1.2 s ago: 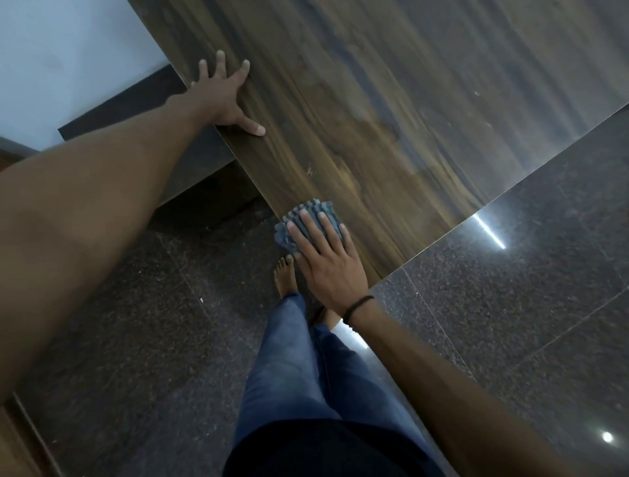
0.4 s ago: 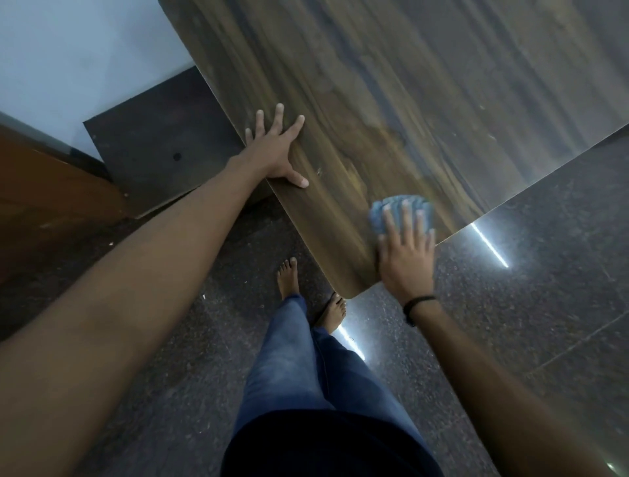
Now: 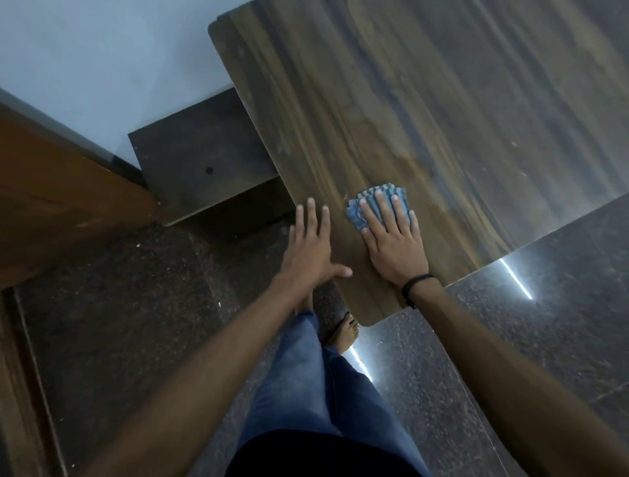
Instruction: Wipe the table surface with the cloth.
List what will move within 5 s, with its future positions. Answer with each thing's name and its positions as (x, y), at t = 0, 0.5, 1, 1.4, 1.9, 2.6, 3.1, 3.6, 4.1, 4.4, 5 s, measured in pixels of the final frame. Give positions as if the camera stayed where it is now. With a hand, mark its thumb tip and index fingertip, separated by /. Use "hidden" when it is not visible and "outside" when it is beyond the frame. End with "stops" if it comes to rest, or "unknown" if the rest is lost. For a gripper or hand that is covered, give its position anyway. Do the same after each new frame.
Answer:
blue checked cloth: (377, 207) (290, 144) (228, 50) (225, 47) (285, 130) (276, 110) (265, 94) (238, 31) (280, 123) (319, 199) (360, 268)
left hand: (349, 271)/(321, 205) (355, 273)/(318, 212) (351, 271)/(313, 212) (349, 277)/(316, 222) (304, 165)/(284, 138) (301, 110)/(278, 86) (285, 97)/(265, 68) (259, 28)/(235, 9) (304, 127)/(282, 104) (344, 205)/(319, 177) (384, 273)/(358, 242)
right hand: (367, 232)/(367, 204) (291, 168)/(277, 145) (224, 71)/(217, 48) (223, 71)/(214, 48) (322, 121)/(314, 117) (332, 147)/(330, 128) (329, 151)/(329, 103) (328, 147)/(327, 100) (336, 161)/(332, 113) (365, 192)/(354, 147) (405, 234)/(385, 190)

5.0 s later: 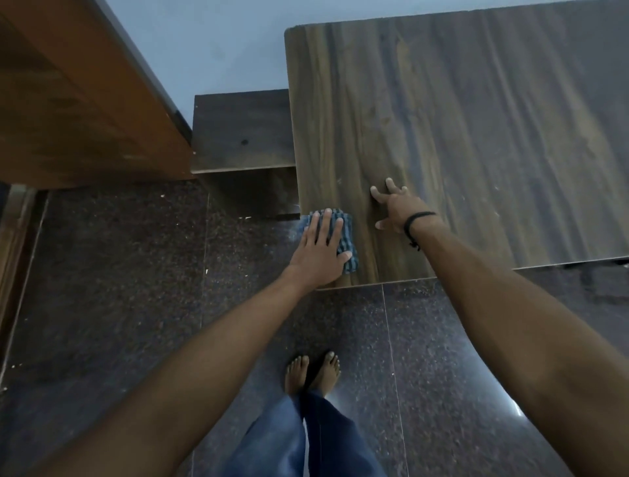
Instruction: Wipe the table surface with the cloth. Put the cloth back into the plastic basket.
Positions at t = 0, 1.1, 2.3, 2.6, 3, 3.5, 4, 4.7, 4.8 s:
blue checked cloth: (328, 239) (357, 207) (469, 34) outside outside outside outside outside outside
left hand: (347, 249)/(335, 218) (356, 211)/(358, 178) (443, 27)/(436, 21) outside outside outside outside outside outside
right hand: (378, 227)/(374, 187) (380, 207)/(379, 205) (483, 36)/(484, 16) outside outside outside outside outside outside

